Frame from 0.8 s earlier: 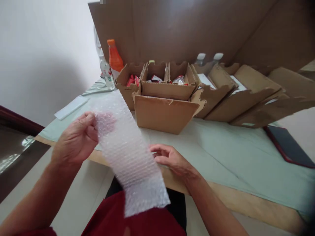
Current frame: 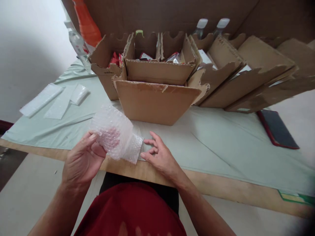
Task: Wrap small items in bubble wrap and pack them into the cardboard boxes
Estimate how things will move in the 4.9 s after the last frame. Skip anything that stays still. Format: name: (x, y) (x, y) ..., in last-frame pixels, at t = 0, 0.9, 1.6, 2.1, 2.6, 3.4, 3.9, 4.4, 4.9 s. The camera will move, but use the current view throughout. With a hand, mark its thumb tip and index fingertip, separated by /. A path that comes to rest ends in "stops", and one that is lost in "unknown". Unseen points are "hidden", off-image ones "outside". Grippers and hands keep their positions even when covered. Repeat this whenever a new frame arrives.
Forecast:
long bubble wrap sheet: (117, 134) (142, 143) (148, 142) (149, 141) (150, 142) stops
left hand: (97, 132)/(96, 132) (110, 141)/(107, 144) (139, 148)/(139, 133) (138, 152)/(137, 135) (117, 130)/(115, 127) (122, 130)/(123, 128) (122, 135)/(122, 121) (122, 139)/(127, 134) (120, 138)/(124, 135)
right hand: (140, 152)/(147, 131) (166, 136)/(165, 133) (140, 147)/(138, 133) (167, 151)/(171, 133) (179, 139)/(182, 131) (180, 139)/(185, 129) unknown

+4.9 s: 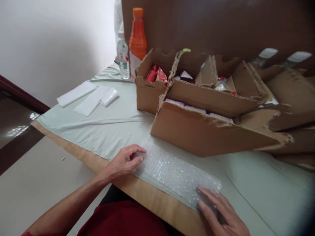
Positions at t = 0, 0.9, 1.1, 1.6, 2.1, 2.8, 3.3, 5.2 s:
long bubble wrap sheet: (175, 175) (174, 180) (175, 181) (247, 139) (217, 110) (196, 112) (199, 114) (195, 163)
cardboard box with white and purple packs: (209, 130) (209, 130) (209, 130) (209, 130) (209, 130) (209, 130) (209, 130) (217, 191)
left hand: (142, 158)/(146, 155) (143, 165)/(147, 164) (143, 166)/(149, 165) (159, 123)/(172, 109) unknown
right hand: (202, 204)/(196, 191) (205, 205)/(198, 192) (209, 209)/(201, 195) outside (301, 120)/(273, 124) (251, 126)/(242, 130) (242, 118)/(235, 129) unknown

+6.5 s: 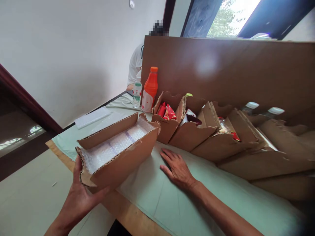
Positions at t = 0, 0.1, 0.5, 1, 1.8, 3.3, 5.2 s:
long bubble wrap sheet: (120, 149) (116, 147) (114, 120) (145, 108) stops
cardboard box with white and purple packs: (121, 158) (118, 156) (118, 128) (143, 115) stops
right hand: (160, 164)/(159, 154) (160, 164)/(159, 154) (160, 165)/(159, 155) (160, 166)/(159, 155) (158, 167)/(160, 155) outside unknown

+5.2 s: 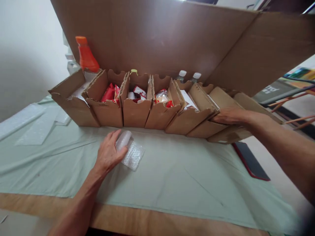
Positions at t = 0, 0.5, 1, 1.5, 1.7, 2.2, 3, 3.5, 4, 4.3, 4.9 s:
bubble wrap strip with curled end: (131, 152) (143, 164) (146, 170) (133, 168) (153, 171) (136, 152) (153, 152) stops
small curled bubble wrap piece: hidden hidden (224, 116) (146, 160) (141, 171) (157, 157) (149, 163) (154, 166) stops
folded bubble wrap piece: hidden hidden hidden hidden hidden hidden hidden hidden hidden (219, 108) (167, 155)
left hand: (124, 145)/(122, 130) (131, 147)/(129, 136) (134, 156)/(134, 139) (131, 148)/(126, 136) (134, 147)/(126, 135) (125, 146)/(125, 135) (147, 170)/(152, 156) (141, 176)/(154, 168) (144, 176)/(153, 168) (145, 175)/(152, 168) (158, 183)/(160, 169)

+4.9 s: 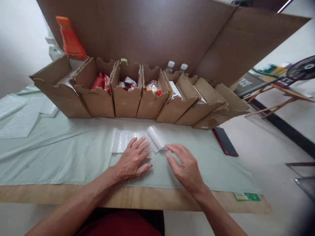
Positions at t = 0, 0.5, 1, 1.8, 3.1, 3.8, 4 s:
bubble wrap piece: hidden hidden hidden (137, 143) (142, 150) stops
bubble wrap piece: hidden hidden hidden hidden (138, 136) (138, 129) (138, 129)
left hand: (150, 164)/(152, 152) (150, 162)/(152, 148) (145, 153)/(146, 145) (120, 133)/(125, 129) (119, 131)/(120, 124) (134, 142)/(135, 140) (135, 141)/(134, 138)
right hand: (166, 153)/(162, 145) (167, 126)/(162, 125) (146, 94)/(148, 94) (130, 141)/(131, 137) (148, 131)/(142, 122) (116, 86)/(115, 91) (102, 88)/(98, 91)

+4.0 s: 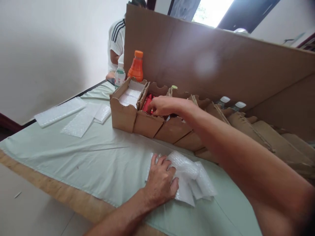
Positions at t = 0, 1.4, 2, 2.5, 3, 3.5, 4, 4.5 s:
long bubble wrap sheet: (130, 96) (130, 96) (140, 76) (191, 169) (195, 172) (175, 168) (178, 172) (175, 173)
bubble wrap strip with curled end: (160, 170) (160, 170) (160, 170) (160, 170) (160, 170) (160, 170) (142, 179) (144, 181)
folded bubble wrap piece: (206, 181) (206, 181) (206, 181) (206, 181) (206, 181) (206, 181) (203, 195) (198, 193)
bubble wrap piece: (185, 191) (185, 191) (185, 191) (185, 191) (185, 191) (185, 191) (183, 197) (180, 199)
left hand: (176, 178)/(175, 173) (172, 175)/(172, 172) (171, 166)/(170, 155) (172, 168)/(170, 149) (179, 169)/(165, 148) (155, 161)/(140, 143) (165, 172)/(157, 160) (166, 176)/(162, 169)
right hand: (156, 113)/(150, 115) (143, 97)/(140, 99) (137, 77)/(137, 81) (226, 176)/(217, 165) (228, 184)/(215, 178) (232, 176)/(223, 178) (191, 177)/(193, 170) (187, 177)/(192, 173)

